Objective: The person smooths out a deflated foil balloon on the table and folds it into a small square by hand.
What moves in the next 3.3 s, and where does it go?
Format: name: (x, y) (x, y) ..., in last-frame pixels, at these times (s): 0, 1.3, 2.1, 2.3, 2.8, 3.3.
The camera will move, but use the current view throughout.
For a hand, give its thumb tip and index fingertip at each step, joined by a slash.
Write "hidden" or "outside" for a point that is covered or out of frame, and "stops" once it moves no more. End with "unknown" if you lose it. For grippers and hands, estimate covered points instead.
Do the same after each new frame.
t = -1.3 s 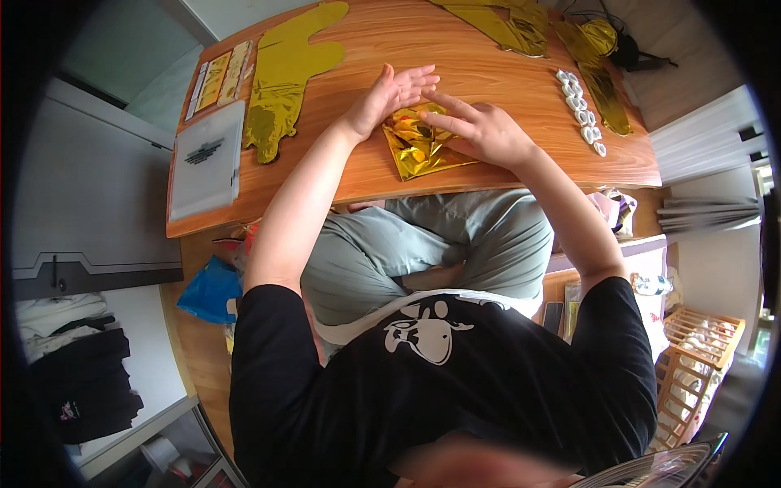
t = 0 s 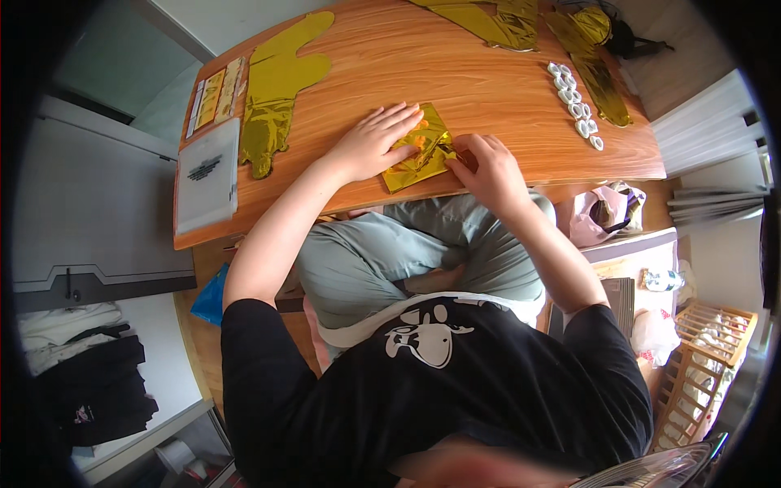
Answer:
folded gold foil balloon: (417, 149) (419, 150) (482, 182) (543, 172) (540, 189) (533, 190)
left hand: (413, 150)/(421, 112) (416, 158)/(420, 112) (224, 106)/(218, 94) (234, 96)/(217, 93) (241, 93)/(231, 93) (241, 96)/(233, 96)
right hand: (456, 156)/(460, 142) (426, 197)/(421, 153) (517, 201)/(511, 189) (547, 192)/(549, 181) (553, 212)/(551, 199) (545, 212)/(541, 201)

